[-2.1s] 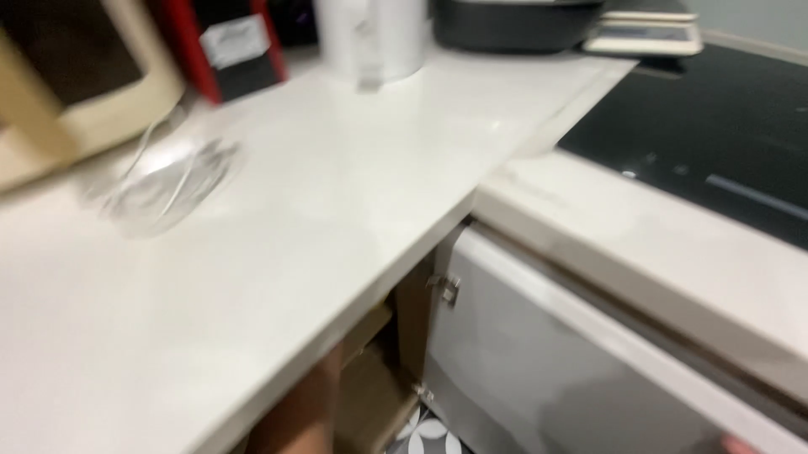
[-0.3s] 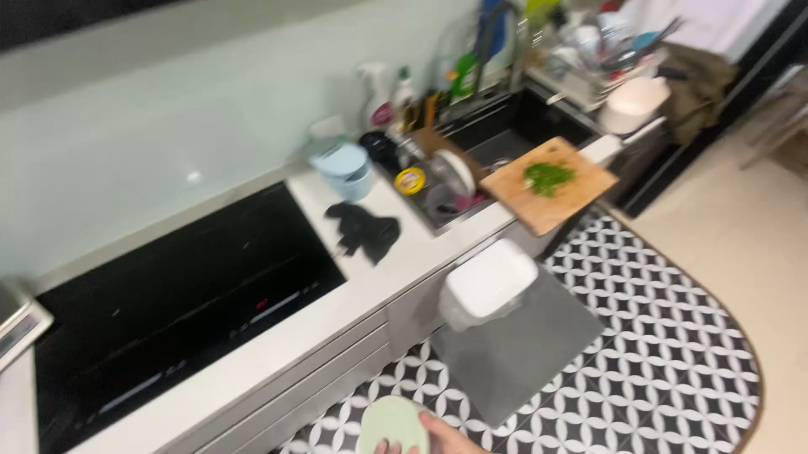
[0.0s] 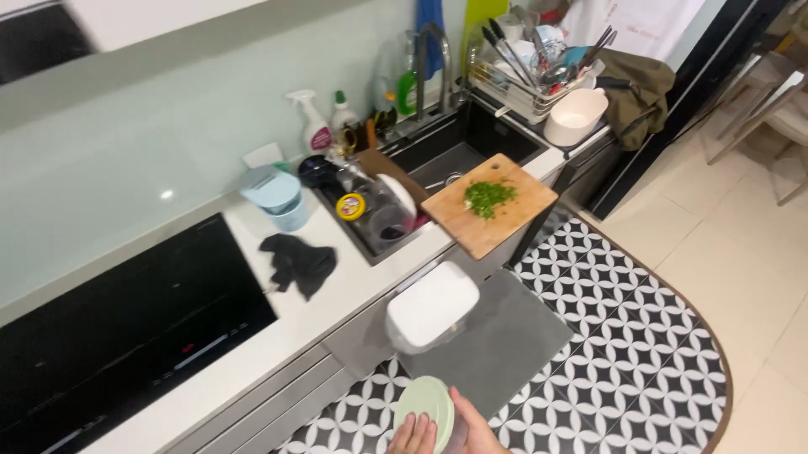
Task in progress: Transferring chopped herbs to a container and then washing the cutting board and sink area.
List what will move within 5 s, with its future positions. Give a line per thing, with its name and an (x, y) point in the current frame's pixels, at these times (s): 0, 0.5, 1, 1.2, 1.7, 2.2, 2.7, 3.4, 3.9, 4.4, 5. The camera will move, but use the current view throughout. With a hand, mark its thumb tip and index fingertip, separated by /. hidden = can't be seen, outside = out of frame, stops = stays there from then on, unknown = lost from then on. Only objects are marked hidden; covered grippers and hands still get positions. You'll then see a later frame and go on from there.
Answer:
pale green round lid: (424, 411) (536, 250) (494, 191) (458, 205) (448, 206) stops
clear round plastic container: (452, 429) (556, 255) (536, 204) (529, 173) (510, 157) (506, 159) (501, 166) (497, 176) (527, 159) (525, 157) (509, 168)
chopped green herbs: (489, 197) (489, 197) (489, 197) (489, 197) (489, 197) (484, 196) (491, 151) (503, 148) (525, 154) (523, 153) (509, 163)
left hand: (437, 428)/(431, 413) (571, 251)/(544, 190) (506, 191)/(488, 175) (472, 208)/(449, 190) (510, 180)/(469, 182) (499, 189)/(485, 187) (498, 144)/(485, 141) (500, 142)/(497, 140) (501, 205)/(479, 195) (510, 163)/(474, 160) (486, 188)/(481, 181)
right hand: (447, 389)/(419, 390) (543, 226)/(517, 241) (535, 169)/(521, 195) (537, 141)/(518, 162) (515, 128)/(500, 145) (512, 132)/(497, 143) (505, 137)/(490, 149) (500, 147)/(487, 158) (533, 130)/(517, 143) (532, 127)/(517, 141) (514, 137)/(503, 147)

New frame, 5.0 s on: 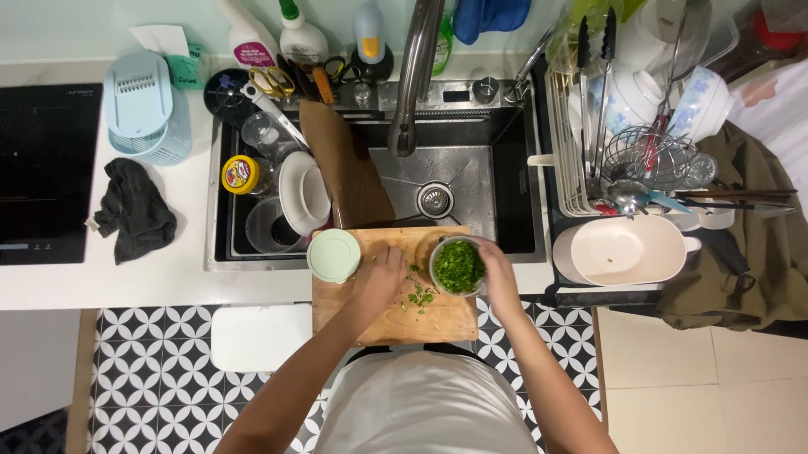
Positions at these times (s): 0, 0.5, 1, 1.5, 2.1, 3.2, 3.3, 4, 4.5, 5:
clear round plastic container: (458, 266) (429, 261) (520, 280) (505, 272) stops
chopped green herbs: (457, 266) (432, 269) (518, 278) (506, 271) stops
left hand: (394, 273)/(398, 258) (425, 263)/(433, 253) (365, 297)/(370, 278) (381, 286)/(387, 261) (373, 297)/(371, 278) (396, 295)/(396, 272) (398, 290)/(401, 266) (400, 280)/(400, 270) (497, 275)/(499, 263) (402, 276)/(407, 271)
right hand: (487, 249)/(470, 240) (446, 239)/(428, 231) (547, 266)/(540, 262) (473, 280)/(469, 256) (448, 289)/(454, 255) (416, 298)/(410, 255) (413, 296)/(408, 256) (412, 277)/(406, 268) (517, 275)/(513, 261) (467, 268)/(466, 259)

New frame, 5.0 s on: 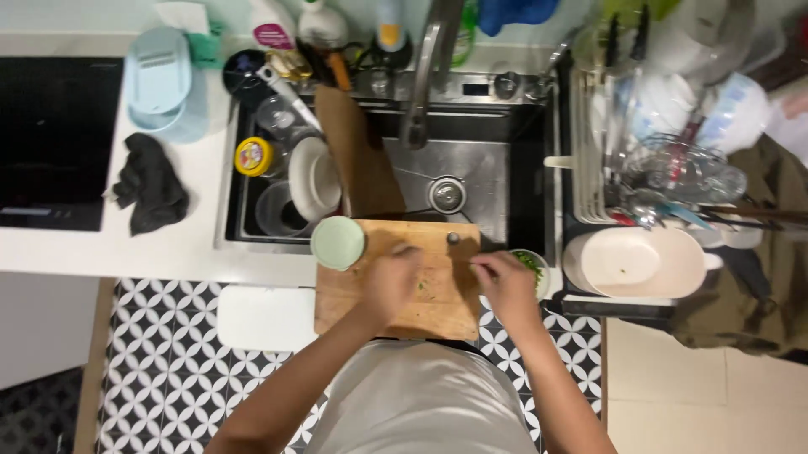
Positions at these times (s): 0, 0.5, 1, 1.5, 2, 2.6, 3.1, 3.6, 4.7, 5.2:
left hand: (410, 269)/(415, 263) (383, 295)/(388, 282) (399, 276)/(404, 266) (497, 273)/(506, 269) (491, 279)/(505, 274) (418, 177)/(425, 174) (422, 158)/(417, 151) (423, 138)/(428, 142) (425, 175)/(424, 182) (367, 163)/(370, 158)
right hand: (478, 265)/(477, 256) (421, 281)/(409, 263) (411, 274)/(405, 255) (516, 278)/(516, 260) (533, 270)/(535, 259) (423, 140)/(423, 135) (424, 145)/(419, 145) (424, 169)/(411, 168) (442, 150)/(435, 153) (451, 141)/(449, 141)

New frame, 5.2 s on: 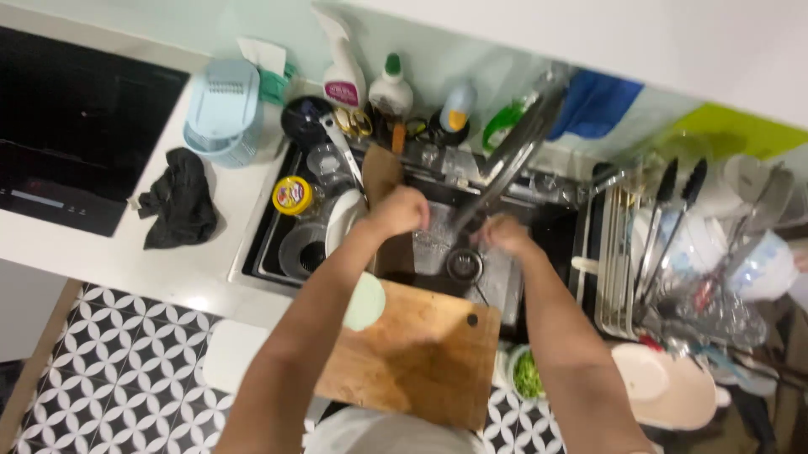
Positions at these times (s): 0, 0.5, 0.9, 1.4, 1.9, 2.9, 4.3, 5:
pale green round lid: (362, 301) (362, 298) (503, 338) (507, 320) (406, 291) (268, 238) (72, 168) (72, 168)
clear round plastic container: (526, 373) (525, 349) (533, 350) (520, 328) (415, 298) (287, 249) (94, 178) (94, 178)
chopped green herbs: (528, 375) (526, 345) (540, 349) hidden hidden hidden hidden hidden
wooden cutting board: (407, 353) (407, 353) (407, 353) (407, 353) (407, 353) (407, 353) (405, 315) (433, 254)
left hand: (406, 215)/(410, 211) (345, 330)/(383, 278) (473, 370)/(496, 301) (490, 355)/(494, 273) (417, 328)/(397, 253) (249, 237)/(268, 245) (360, 266)/(340, 266) (377, 223)/(381, 218)
right hand: (486, 211)/(483, 211) (509, 361)/(533, 302) (498, 371)/(540, 323) (480, 352)/(507, 282) (403, 298)/(409, 261) (445, 237)/(411, 238) (470, 246)/(469, 248) (460, 204)/(463, 195)

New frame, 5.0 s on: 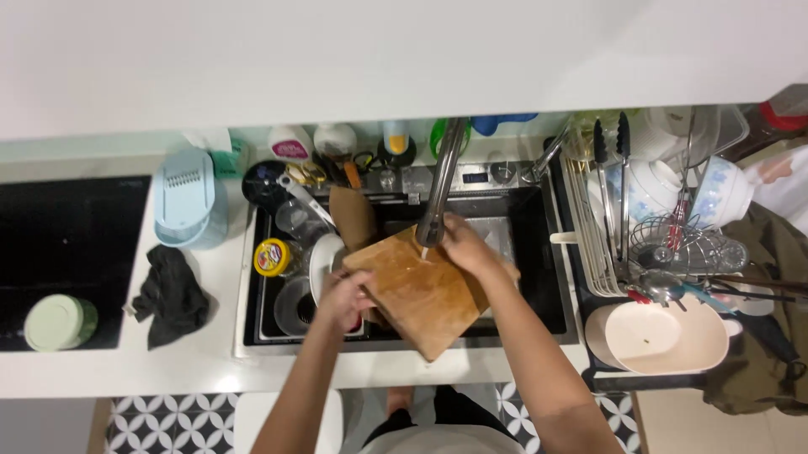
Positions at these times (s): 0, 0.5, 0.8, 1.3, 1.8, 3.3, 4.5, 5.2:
wooden cutting board: (427, 288) (437, 276) (421, 259) (413, 257) (418, 269) (504, 201) (617, 97) (618, 92)
brown baking sheet liner: (352, 217) (352, 217) (352, 217) (352, 217) (352, 217) (352, 217) (352, 217) (366, 240)
left hand: (367, 274)/(370, 267) (410, 252)/(411, 254) (397, 254)/(400, 254) (391, 253)/(393, 250) (397, 256)/(399, 254) (498, 268)/(513, 233) (686, 136)/(694, 116) (379, 274)/(359, 272)
right hand: (440, 231)/(441, 221) (439, 258)/(432, 251) (412, 253)/(406, 242) (423, 252)/(415, 243) (423, 236)/(437, 233) (520, 282)/(511, 286) (513, 275)/(503, 271) (430, 255)/(446, 252)

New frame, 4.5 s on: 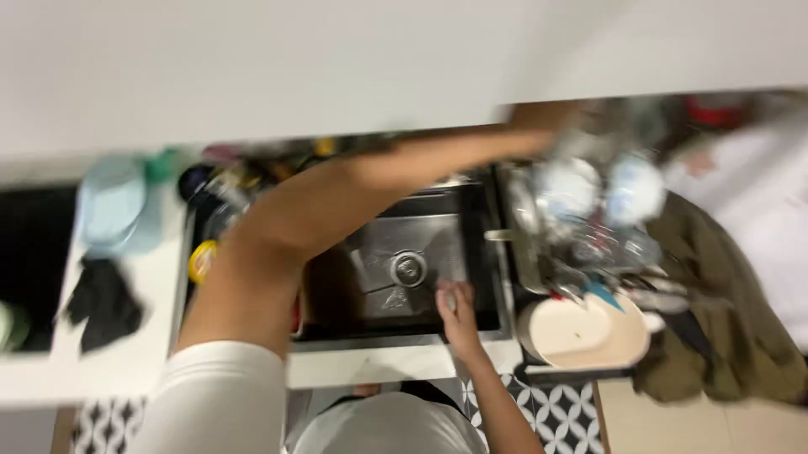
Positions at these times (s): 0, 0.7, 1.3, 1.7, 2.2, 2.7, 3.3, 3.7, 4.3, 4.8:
brown baking sheet liner: (328, 290) (297, 273) (237, 288) (183, 246) (108, 234) (225, 307) (190, 311) stops
black cleaning cloth: (104, 303) (104, 303) (104, 303) (104, 303) (104, 303) (104, 303) (80, 330) (174, 416) (405, 376) (418, 380)
left hand: (538, 180)/(544, 161) (315, 307)/(296, 306) (249, 271)/(245, 272) (134, 206)/(130, 198) (38, 230)/(38, 238) (189, 339)/(182, 346) (90, 335)/(42, 332) (197, 429)/(161, 420) (396, 358)/(399, 364) (320, 267)/(306, 266)
right hand: (446, 301)/(438, 296) (373, 282)/(390, 277) (362, 272)/(359, 274) (359, 284)/(376, 271) (385, 319)/(402, 298) (382, 345)/(393, 320) (385, 321)/(399, 310) (392, 308)/(413, 298) (397, 351)/(407, 339) (409, 355)/(415, 343)

